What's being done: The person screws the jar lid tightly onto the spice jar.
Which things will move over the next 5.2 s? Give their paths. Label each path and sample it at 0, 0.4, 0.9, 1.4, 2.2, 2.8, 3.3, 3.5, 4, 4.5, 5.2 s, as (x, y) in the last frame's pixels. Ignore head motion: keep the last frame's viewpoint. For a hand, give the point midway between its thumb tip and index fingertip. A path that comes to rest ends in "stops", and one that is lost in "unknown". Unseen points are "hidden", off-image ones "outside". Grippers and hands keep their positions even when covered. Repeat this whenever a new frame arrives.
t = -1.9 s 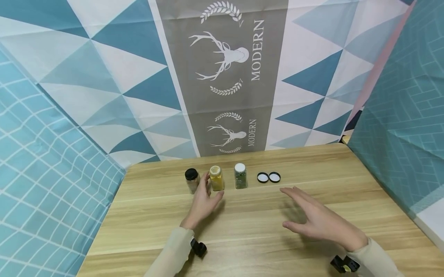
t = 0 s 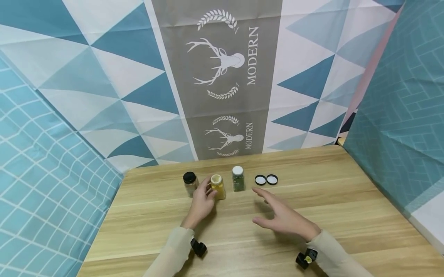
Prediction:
glass jar of yellow spice: (218, 187) (220, 192) (223, 198) (225, 200) (228, 203) (231, 207) (234, 210) (234, 211) (236, 212) (238, 213) (242, 215)
left hand: (211, 185) (211, 189) (215, 196) (218, 199) (221, 203) (224, 207) (227, 210) (229, 212) (231, 213) (233, 214) (237, 216)
right hand: (249, 204) (239, 199) (229, 197) (228, 198) (226, 204) (229, 209) (231, 212) (233, 213) (233, 215) (236, 216) (239, 218)

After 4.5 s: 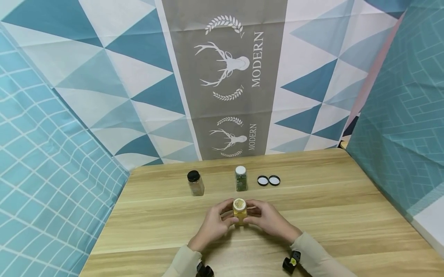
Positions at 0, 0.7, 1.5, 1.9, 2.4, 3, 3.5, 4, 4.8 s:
left hand: (236, 212) (239, 214) (242, 216) stops
right hand: (238, 214) (241, 216) (243, 217) (243, 218) (243, 218) (243, 218) (251, 208) (263, 191) (279, 175)

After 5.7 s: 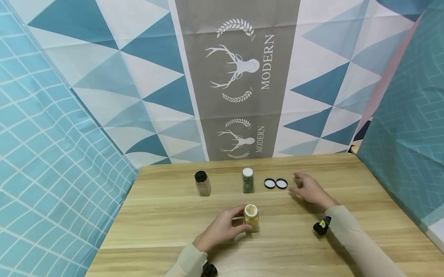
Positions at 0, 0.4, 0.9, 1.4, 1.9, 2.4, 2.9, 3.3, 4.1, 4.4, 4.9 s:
right hand: (289, 181) (287, 181) (283, 183) (281, 183) (280, 182) (279, 184) (282, 181) (283, 183) (285, 187) (282, 189) (279, 191)

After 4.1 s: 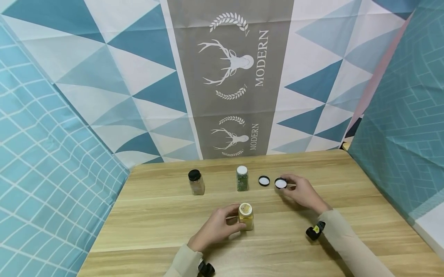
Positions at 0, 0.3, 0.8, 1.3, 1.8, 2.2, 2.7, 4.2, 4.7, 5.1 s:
black jar lid with white liner: (281, 183) (278, 185) (276, 187) (274, 192) (269, 197) (264, 203) (262, 206) (255, 206) (251, 207) (247, 208)
right hand: (279, 184) (277, 186) (273, 189) (270, 195) (265, 200) (261, 206) (259, 209) (253, 207) (248, 211) (243, 212)

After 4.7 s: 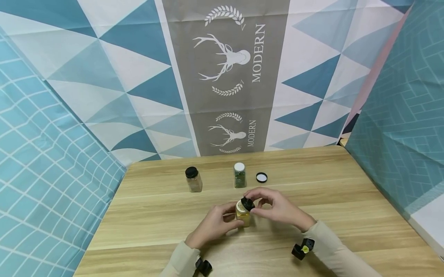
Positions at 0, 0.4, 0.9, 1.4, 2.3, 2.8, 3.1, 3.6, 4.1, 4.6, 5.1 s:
right hand: (245, 207) (240, 209) (238, 211) (239, 213) (239, 212) (239, 213) (239, 213) (240, 213) (239, 214) (238, 208) (236, 207)

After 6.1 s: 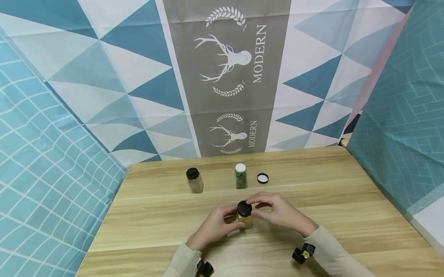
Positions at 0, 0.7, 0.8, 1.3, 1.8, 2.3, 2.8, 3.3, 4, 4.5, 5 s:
right hand: (245, 209) (237, 210) (236, 211) (238, 211) (235, 211) (234, 214) (235, 212) (236, 209) (236, 211) stops

